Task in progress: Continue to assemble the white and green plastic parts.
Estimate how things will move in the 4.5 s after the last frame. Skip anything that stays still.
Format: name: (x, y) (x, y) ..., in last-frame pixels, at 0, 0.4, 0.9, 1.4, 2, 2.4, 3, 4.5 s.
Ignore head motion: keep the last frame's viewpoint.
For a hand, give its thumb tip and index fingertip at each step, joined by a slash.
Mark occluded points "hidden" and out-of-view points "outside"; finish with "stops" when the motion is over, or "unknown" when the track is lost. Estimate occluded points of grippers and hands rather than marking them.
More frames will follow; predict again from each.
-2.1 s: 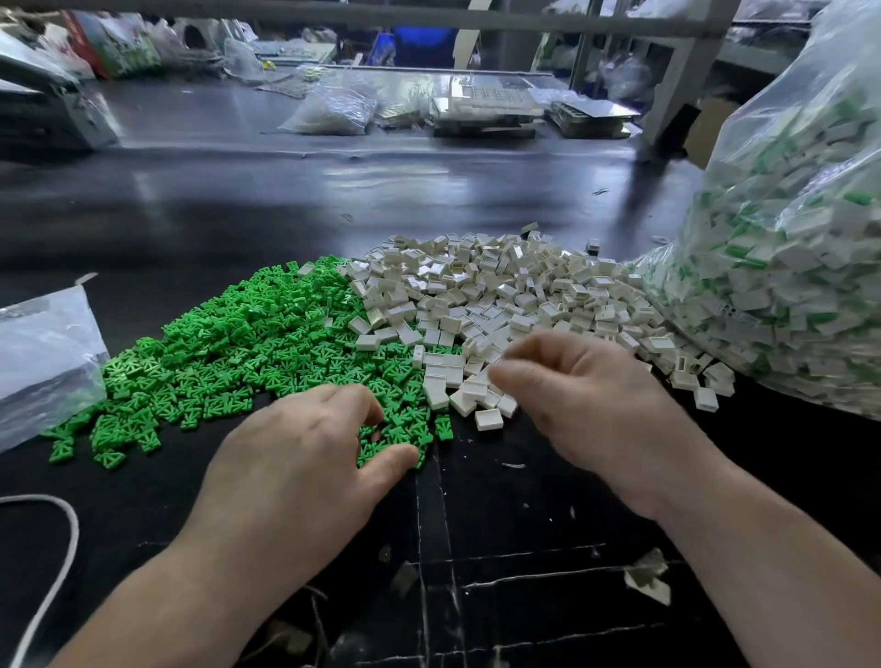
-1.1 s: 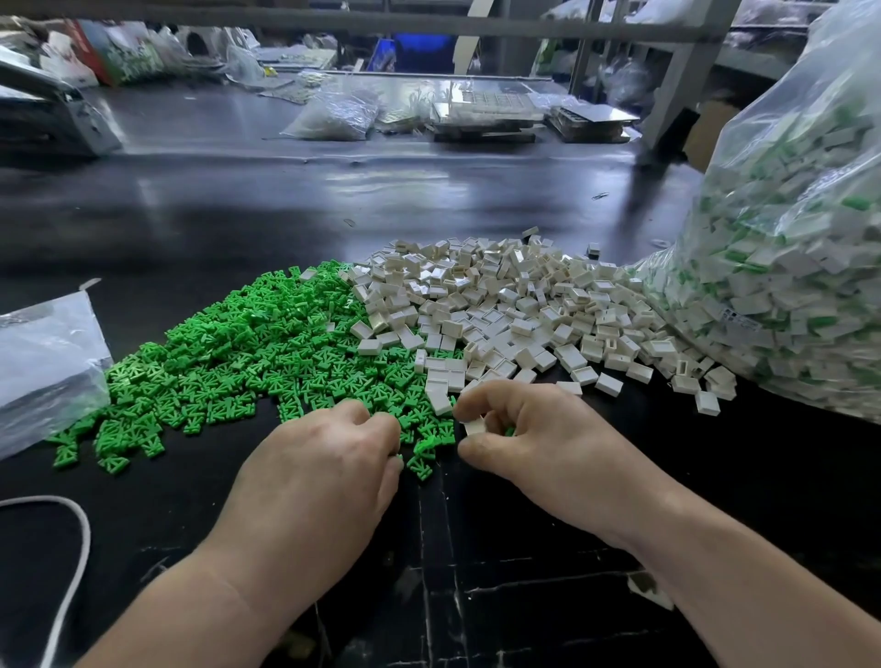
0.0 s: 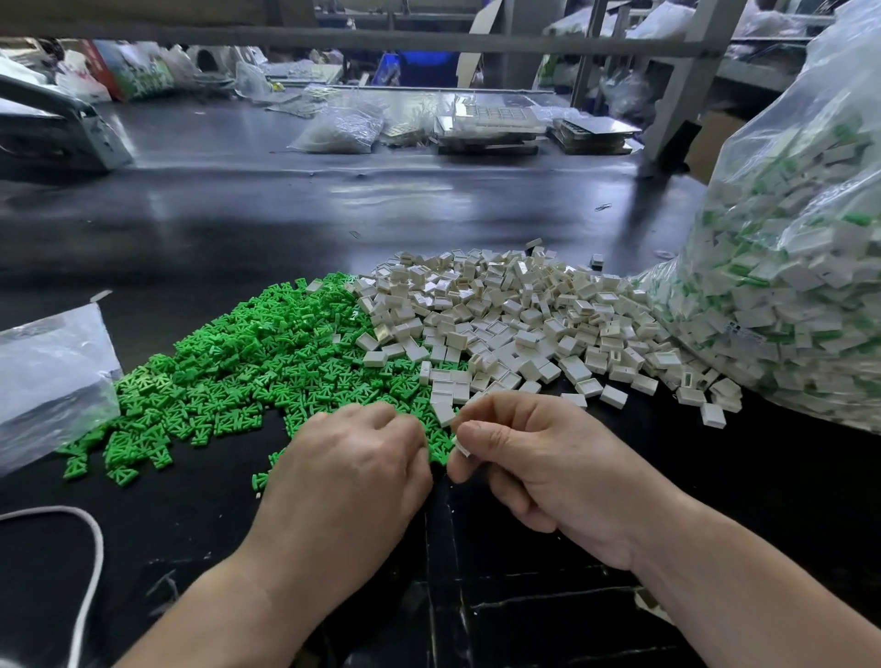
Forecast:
white plastic housing: (461, 448) (474, 411) (448, 412) (455, 411) (455, 435) hidden hidden (456, 416)
green plastic clip: hidden (439, 421) (435, 414) (443, 409) (447, 437) hidden hidden (443, 415)
left hand: (428, 444)/(415, 467) (426, 413)/(441, 429) (439, 423)/(445, 413) (439, 429)/(442, 414) (456, 426)/(485, 412) (455, 420)/(475, 403) (444, 416)/(465, 413) (451, 434)/(451, 416)
right hand: (459, 431)/(451, 438) (455, 423)/(445, 435) (459, 410)/(445, 420) (465, 407)/(458, 433) (461, 423)/(435, 443) (451, 414)/(415, 431) (454, 405)/(421, 442) (460, 407)/(472, 458)

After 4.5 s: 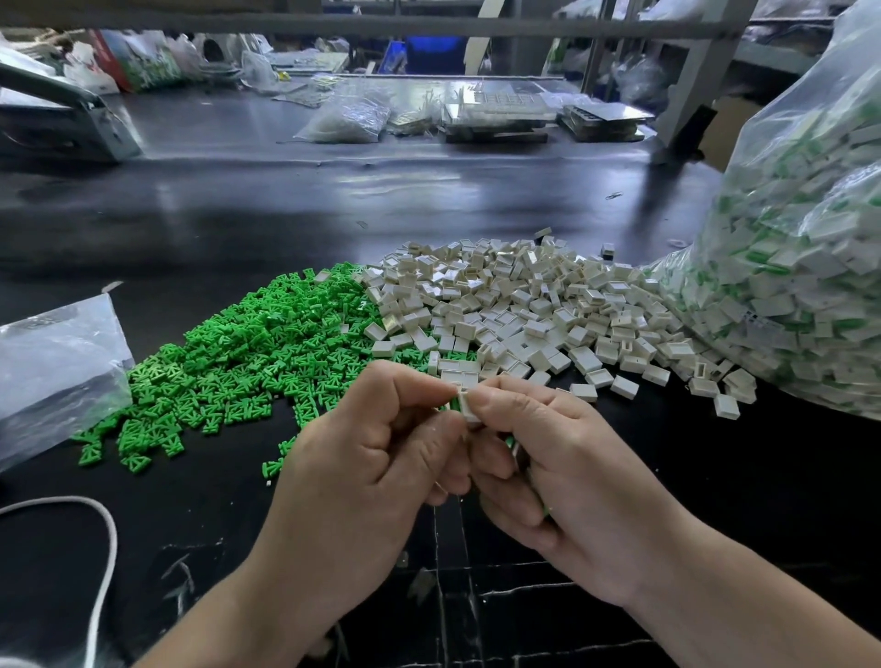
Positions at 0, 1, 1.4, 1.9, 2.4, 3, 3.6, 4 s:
white plastic housing: hidden (496, 422) (507, 427) (470, 429) (459, 419) (466, 402) (462, 409) (458, 410)
left hand: (462, 423)/(462, 405) (441, 460)/(419, 438) (419, 448)/(414, 449) (421, 430)/(413, 440) (415, 391)/(442, 411) (432, 390)/(447, 406) (429, 395)/(451, 414) (419, 396)/(444, 408)
right hand: (471, 396)/(483, 447) (466, 425)/(479, 400) (491, 425)/(490, 419) (471, 425)/(450, 432) (462, 426)/(456, 427) (457, 415)/(457, 417) (456, 420)/(458, 436) (456, 418)/(458, 434)

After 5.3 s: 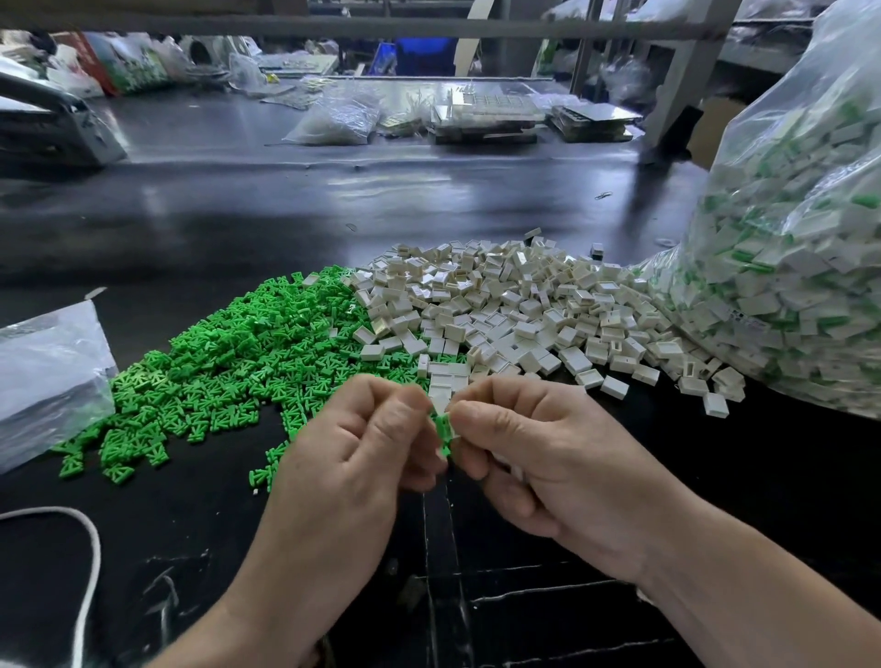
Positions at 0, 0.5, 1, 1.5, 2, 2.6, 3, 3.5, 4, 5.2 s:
white plastic housing: hidden hidden (463, 409) (487, 429) hidden hidden hidden hidden hidden hidden
green plastic clip: hidden hidden (452, 408) (466, 424) hidden hidden hidden hidden hidden hidden
white plastic housing: hidden hidden hidden hidden hidden (505, 411) (490, 402) (484, 414) (533, 346) (446, 429)
handful of assembled white and green parts: hidden hidden (510, 452) (527, 478) (533, 467) (540, 454) (544, 446) (534, 455) (584, 401) hidden
left hand: (420, 392)/(442, 424) (355, 365)/(456, 452) (458, 421)/(460, 399) (474, 438)/(462, 423) (427, 482)/(396, 458) (405, 477)/(387, 469) (425, 420)/(425, 411) (426, 421)/(435, 389) (431, 427)/(435, 394) (456, 410)/(480, 402)

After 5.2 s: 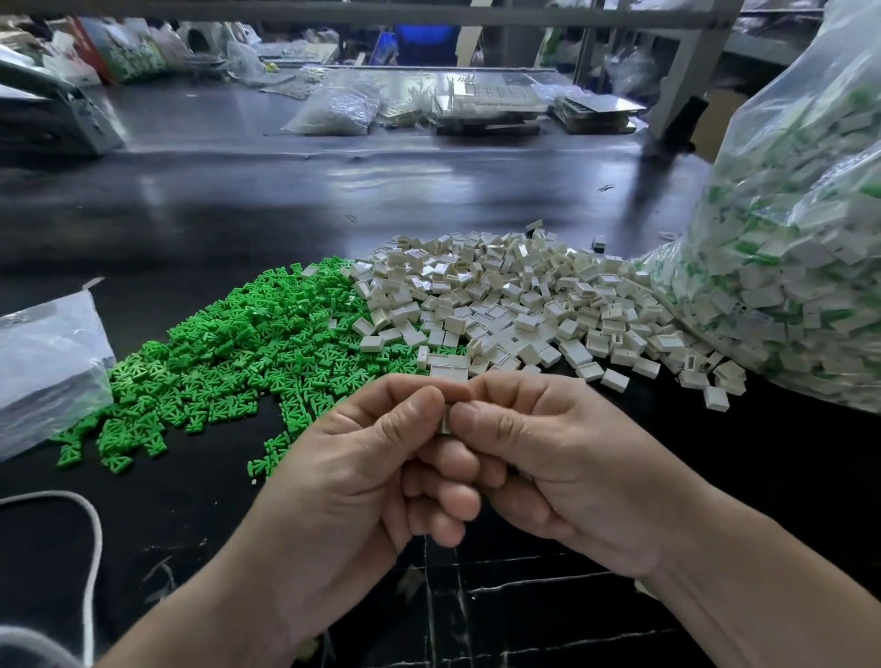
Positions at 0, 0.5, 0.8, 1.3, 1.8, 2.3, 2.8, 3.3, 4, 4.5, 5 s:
white plastic housing: (446, 420) (483, 410) (506, 404) (547, 394) hidden hidden hidden hidden hidden hidden hidden
white plastic housing: hidden hidden hidden hidden (507, 407) (507, 407) (507, 407) (527, 407) (464, 404) (479, 399) (452, 409)
handful of assembled white and green parts: hidden hidden hidden (565, 446) (581, 424) (594, 408) (603, 396) hidden hidden (538, 445) (513, 465)
left hand: (456, 400)/(480, 393) (459, 431)/(468, 401) (461, 424)/(465, 400) (408, 382)/(426, 371) (405, 437)/(362, 432) (371, 429)/(362, 437) (411, 428)/(408, 416) (425, 434)/(429, 427) (442, 412)/(445, 399) (423, 417)/(431, 368) (430, 406)/(416, 405)
right hand: (453, 416)/(438, 444) (454, 413)/(434, 435) (451, 411)/(431, 448) (530, 376)/(521, 388) (498, 440)/(513, 449) (502, 456)/(488, 451) (543, 355)/(546, 349) (498, 399)/(505, 398) (459, 408)/(460, 418) (480, 412)/(480, 413) (446, 394)/(454, 443)

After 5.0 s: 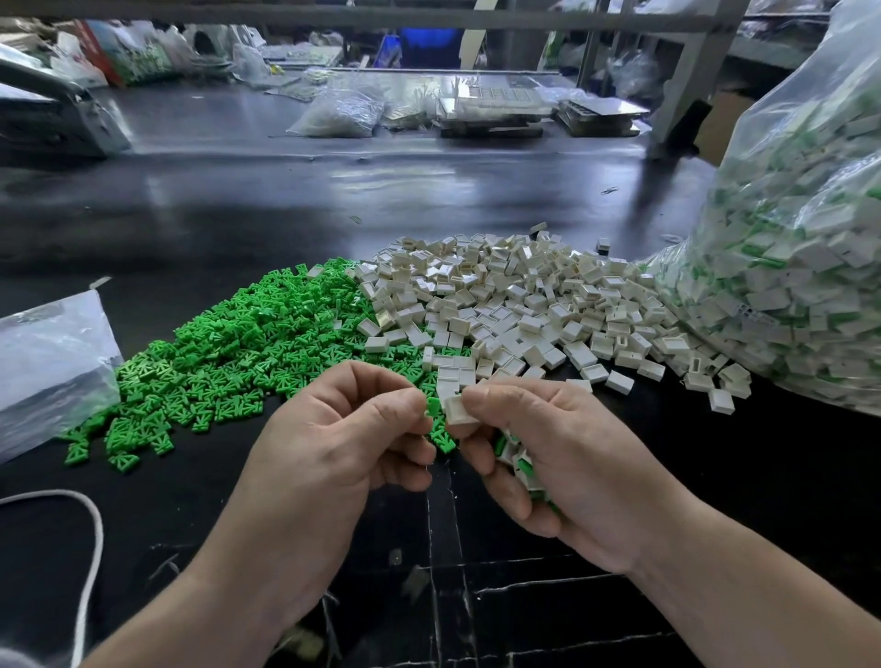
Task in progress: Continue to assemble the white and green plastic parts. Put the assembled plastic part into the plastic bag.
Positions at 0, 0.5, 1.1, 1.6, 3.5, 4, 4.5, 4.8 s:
left hand: (438, 406)/(424, 405) (431, 400)/(435, 396) (441, 396)/(485, 377) (445, 382)/(484, 394) (477, 443)/(484, 430) unknown
right hand: (453, 394)/(461, 443) (455, 397)/(456, 443) (465, 402)/(435, 427) (463, 400)/(424, 419) unknown

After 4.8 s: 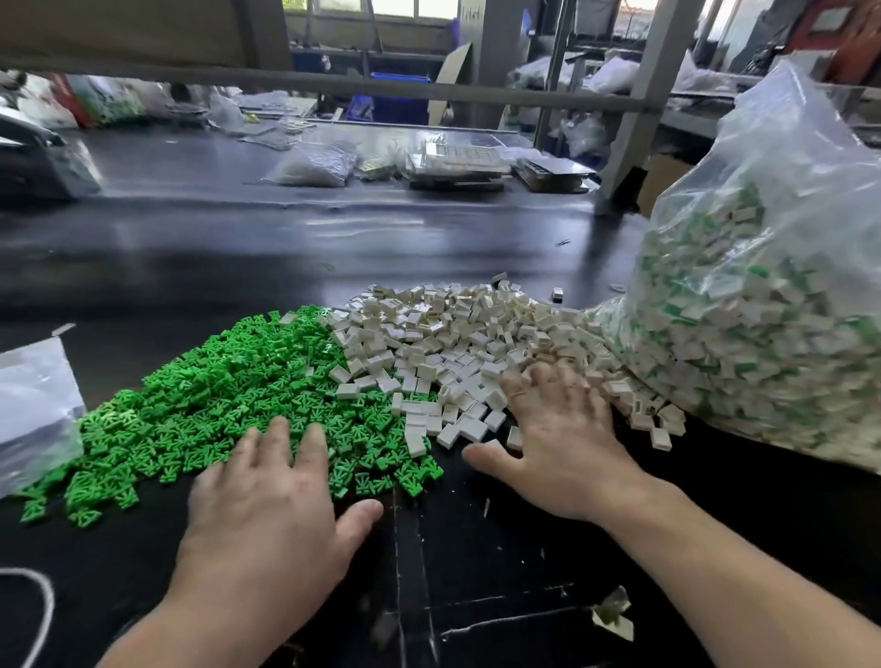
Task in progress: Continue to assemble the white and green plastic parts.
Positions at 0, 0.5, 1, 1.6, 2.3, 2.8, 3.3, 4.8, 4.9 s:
white plastic housing: hidden hidden hidden (469, 450) (474, 450) (463, 457) (440, 463) (444, 485) hidden
left hand: (379, 475)/(315, 395) (398, 504)/(384, 459) (425, 547)/(416, 503) (428, 519)/(412, 509) (435, 479)/(437, 450) (433, 474)/(425, 444) (433, 462)/(422, 443) (450, 476)/(465, 465) (456, 482)/(457, 473)
right hand: (466, 441)/(501, 361) (438, 486)/(444, 449) (451, 460)/(460, 468) (462, 449)/(441, 431) (470, 419)/(465, 438) (460, 426)/(459, 478) (432, 477)/(412, 462) (443, 473)/(442, 503) (440, 479)/(433, 503)

